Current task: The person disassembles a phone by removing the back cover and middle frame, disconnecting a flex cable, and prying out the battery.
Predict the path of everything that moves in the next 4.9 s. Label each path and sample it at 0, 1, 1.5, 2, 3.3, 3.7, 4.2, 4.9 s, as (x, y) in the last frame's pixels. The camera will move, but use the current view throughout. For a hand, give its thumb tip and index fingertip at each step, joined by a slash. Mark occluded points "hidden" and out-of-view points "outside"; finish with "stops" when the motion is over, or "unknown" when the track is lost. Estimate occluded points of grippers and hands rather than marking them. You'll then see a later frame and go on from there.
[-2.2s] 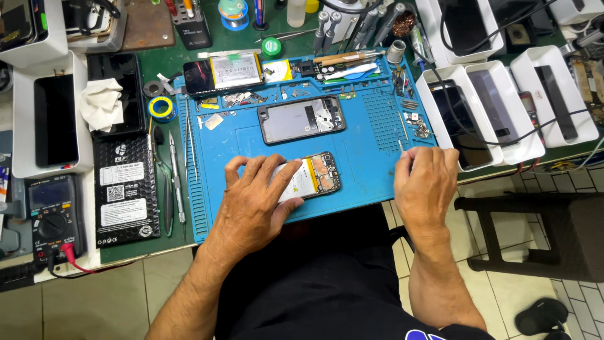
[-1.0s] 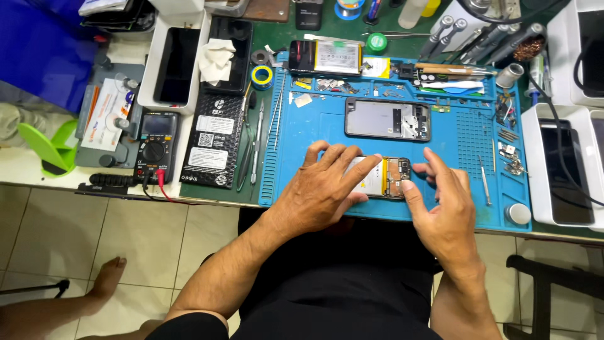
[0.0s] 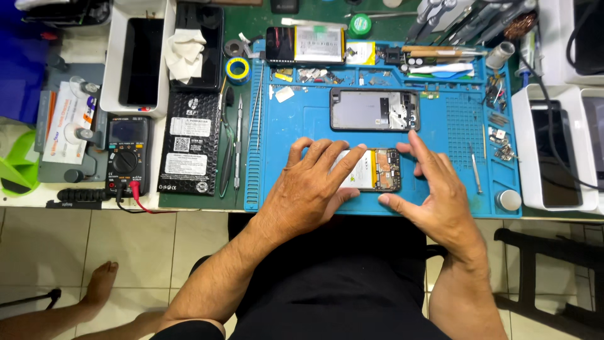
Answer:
left hand: (357, 192)/(362, 149) (357, 196)/(355, 147) (363, 199)/(343, 150) (262, 118)/(243, 123) (273, 156)/(260, 164) (271, 151)/(259, 159) (269, 144)/(257, 149) (347, 186)/(317, 184)
right hand: (381, 198)/(413, 133) (381, 203)/(406, 133) (397, 175)/(402, 131) (416, 163)/(414, 142) (416, 164)/(412, 150) stops

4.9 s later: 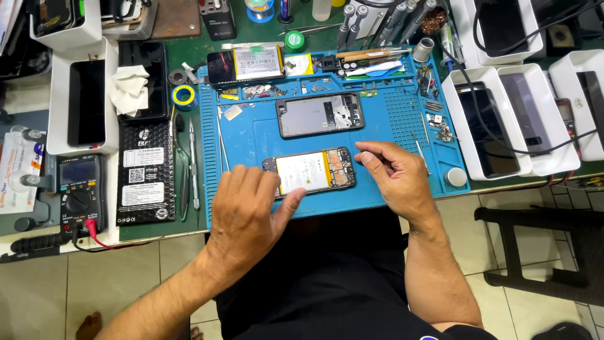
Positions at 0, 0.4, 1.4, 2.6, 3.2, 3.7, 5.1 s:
thin metal pry tool: (422, 157) (422, 157) (426, 148) (420, 136) stops
left hand: (298, 185)/(270, 188) (319, 189)/(295, 166) (306, 178)/(292, 165) (314, 195)/(300, 147) (315, 191)/(308, 144) (318, 194)/(308, 149) (316, 197)/(305, 148)
right hand: (362, 151)/(355, 146) (362, 150)/(353, 146) (433, 155)/(437, 165) (345, 195)/(350, 139) (403, 168)/(383, 131) (408, 195)/(368, 128) (388, 181)/(351, 123)

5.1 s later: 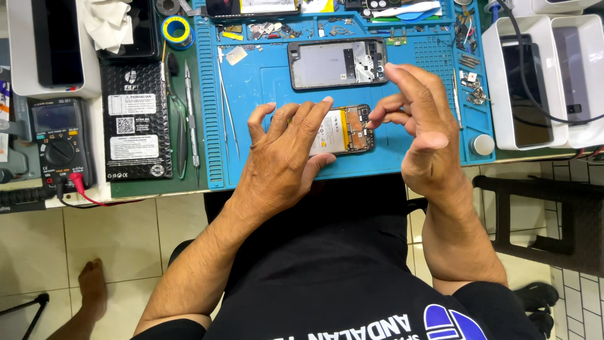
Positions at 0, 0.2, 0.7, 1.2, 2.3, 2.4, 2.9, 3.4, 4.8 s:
left hand: (329, 159)/(324, 101) (329, 160)/(322, 101) (316, 159)/(299, 95) (304, 138)/(291, 142) (293, 162)/(266, 105) (294, 162)/(265, 104) (297, 165)/(264, 103) (243, 129)/(230, 134) (230, 113)/(207, 125)
right hand: (437, 146)/(384, 73) (442, 146)/(386, 74) (471, 136)/(409, 74) (469, 114)/(382, 84) (424, 138)/(363, 100) (438, 128)/(375, 96) (478, 103)/(407, 90) (433, 114)/(403, 136) (428, 98)/(432, 75)

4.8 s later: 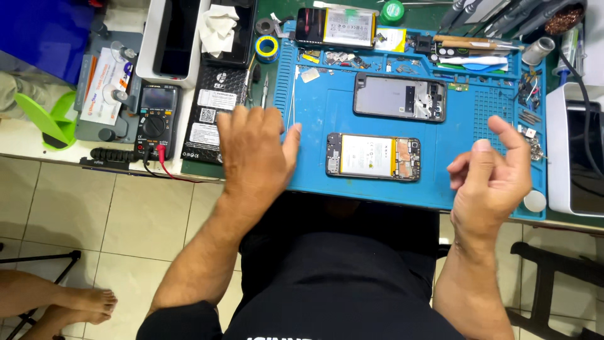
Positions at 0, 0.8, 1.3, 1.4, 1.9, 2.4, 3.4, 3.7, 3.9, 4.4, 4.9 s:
left hand: (299, 121)/(277, 127) (279, 97)/(271, 107) (282, 104)/(271, 111) (285, 105)/(272, 112) (352, 138)/(329, 129) (373, 150)/(355, 124) stops
right hand: (485, 140)/(492, 120) (470, 140)/(478, 120) (464, 138)/(465, 120) (461, 138)/(461, 122) (463, 133)/(458, 120) (458, 132)/(449, 123) (454, 135)/(442, 131) stops

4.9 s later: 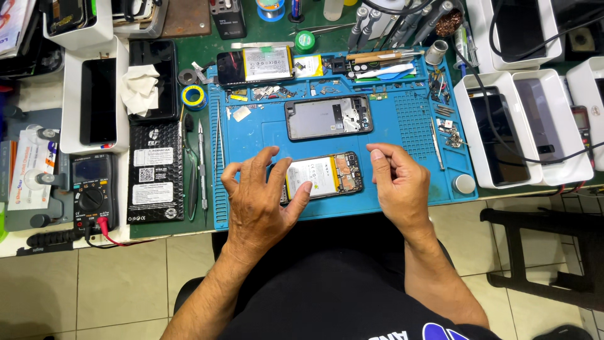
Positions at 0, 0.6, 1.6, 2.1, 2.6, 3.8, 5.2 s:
left hand: (308, 181)/(287, 163) (305, 184)/(285, 164) (296, 182)/(281, 168) (290, 180)/(278, 169) stops
right hand: (379, 149)/(368, 146) (413, 30)/(413, 13) (390, 20)/(386, 9) (403, 13)/outside (410, 59)/(410, 46) (385, 69)/(386, 67) (406, 51)/(412, 43)

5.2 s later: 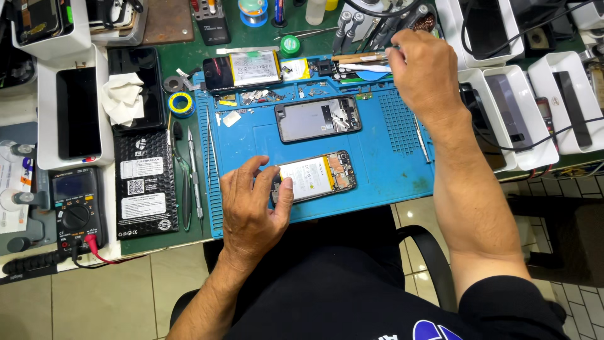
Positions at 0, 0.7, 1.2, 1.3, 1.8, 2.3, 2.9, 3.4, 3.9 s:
silver precision screwdriver: hidden hidden hidden hidden hidden (409, 16) (385, 30) (399, 51) (416, 78)
right hand: (389, 52)/(394, 44) (378, 39)/(379, 13) (411, 8)/(419, 27) outside/(444, 15) (440, 17)/outside (400, 22)/(415, 22) (383, 31)/(391, 17) unknown

